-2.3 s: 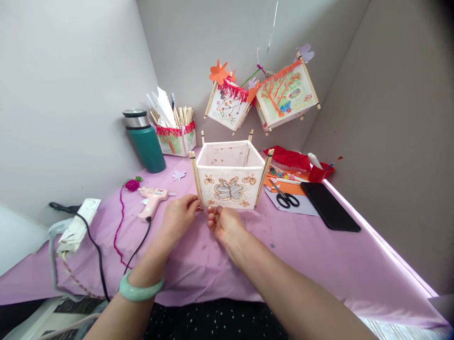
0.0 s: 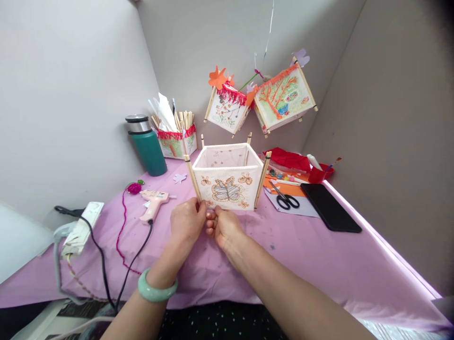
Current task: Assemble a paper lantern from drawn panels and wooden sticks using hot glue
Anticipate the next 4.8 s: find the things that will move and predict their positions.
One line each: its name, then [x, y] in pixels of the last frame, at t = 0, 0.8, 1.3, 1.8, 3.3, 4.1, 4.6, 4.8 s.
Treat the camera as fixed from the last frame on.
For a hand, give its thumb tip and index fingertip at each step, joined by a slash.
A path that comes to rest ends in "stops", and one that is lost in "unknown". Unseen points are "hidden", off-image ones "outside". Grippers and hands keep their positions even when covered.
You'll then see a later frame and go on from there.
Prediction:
right hand: [215, 209]/[211, 209] [204, 169]/[202, 170] [205, 169]/[198, 172] [204, 168]/[198, 173] [205, 170]/[201, 172] [213, 198]/[209, 195] [284, 177]/[274, 174] [271, 187]/[268, 187]

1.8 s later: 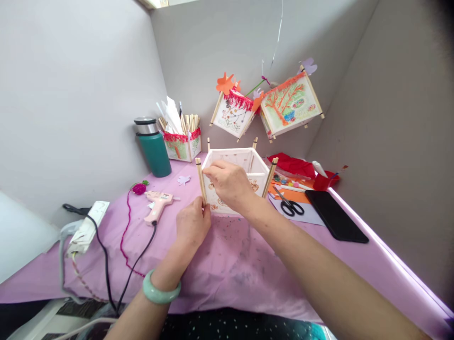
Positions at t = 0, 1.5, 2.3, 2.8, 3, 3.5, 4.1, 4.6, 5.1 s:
right hand: [210, 172]/[204, 177] [211, 174]/[207, 176] [218, 202]/[214, 199] [290, 184]/[280, 181] [276, 193]/[273, 193] [262, 213]/[261, 212] [258, 213]/[260, 201] [258, 211]/[255, 202] [257, 214]/[257, 207]

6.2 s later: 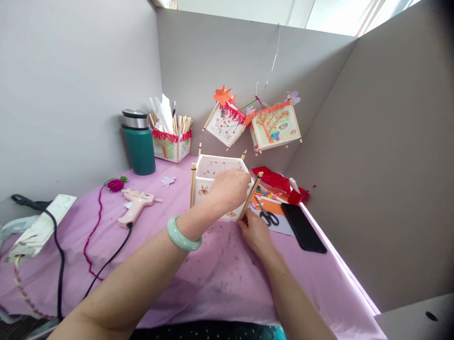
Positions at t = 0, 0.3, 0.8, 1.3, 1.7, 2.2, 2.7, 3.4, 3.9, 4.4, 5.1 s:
left hand: [244, 185]/[245, 187] [245, 185]/[250, 180] [245, 181]/[248, 178] [182, 192]/[181, 188] [193, 195]/[189, 188] [193, 190]/[193, 194] [198, 188]/[194, 187] [194, 192]/[190, 191] [193, 209]/[187, 216] [188, 207]/[183, 213] [185, 207]/[182, 208]
right hand: [240, 221]/[240, 218] [241, 221]/[239, 216] [240, 223]/[238, 216] [251, 209]/[248, 206] [204, 181]/[202, 179] [200, 179]/[200, 183] [206, 182]/[203, 175] [222, 180]/[217, 171] [247, 204]/[248, 205] stops

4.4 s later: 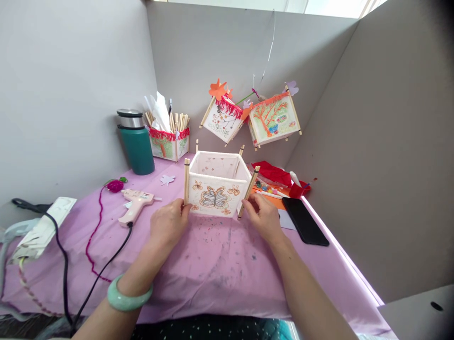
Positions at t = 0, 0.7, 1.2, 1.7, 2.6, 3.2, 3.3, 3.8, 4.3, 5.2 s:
pink hot glue gun: [137, 202] [137, 202] [136, 198] [160, 205] [223, 224] [237, 212] [236, 209] [238, 198] [239, 188] [240, 190]
left hand: [187, 205]/[183, 211] [184, 205]/[181, 206] [143, 207]/[131, 202] unknown
right hand: [245, 201]/[246, 203] [244, 202]/[246, 201] [245, 201]/[246, 201] [246, 200]/[247, 199] [249, 198]/[249, 201] [258, 172]/[259, 169] [256, 170]/[256, 170] [263, 170]/[261, 173] stops

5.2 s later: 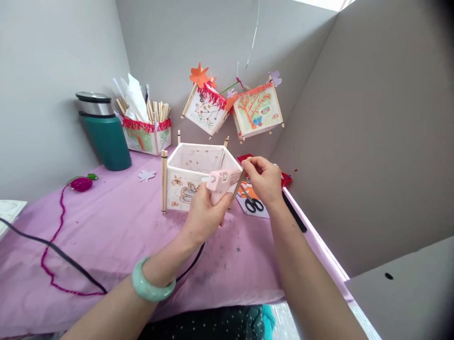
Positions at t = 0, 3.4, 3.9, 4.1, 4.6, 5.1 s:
pink hot glue gun: [221, 183] [216, 202] [215, 202] [213, 203] [212, 205] [213, 207]
left hand: [231, 194]/[225, 193] [221, 213]/[219, 209] [221, 216]/[219, 214] [221, 216]/[219, 215] [221, 218]/[217, 221] [220, 219]/[216, 225]

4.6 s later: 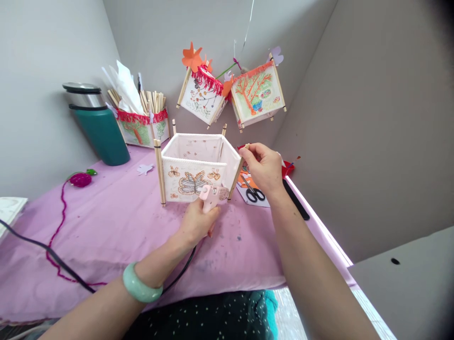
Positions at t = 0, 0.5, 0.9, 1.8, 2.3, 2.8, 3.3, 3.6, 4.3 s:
pink hot glue gun: [211, 195] [212, 197] [212, 197] [212, 197] [212, 194] [214, 191] [215, 188] [222, 211] [127, 194]
left hand: [221, 209]/[217, 211] [219, 209]/[215, 215] [219, 212]/[216, 217] [220, 216]/[214, 221] [221, 213]/[216, 218] [221, 210]/[216, 216] [224, 208]/[219, 211] [219, 222]/[213, 209] [139, 190]/[130, 192]
right hand: [243, 149]/[241, 155] [243, 149]/[241, 154] [242, 149]/[240, 153] [242, 149]/[240, 153] [242, 149]/[240, 153] [242, 149]/[241, 153] [242, 149]/[240, 153] [242, 154]/[241, 157] [232, 201]/[231, 201]

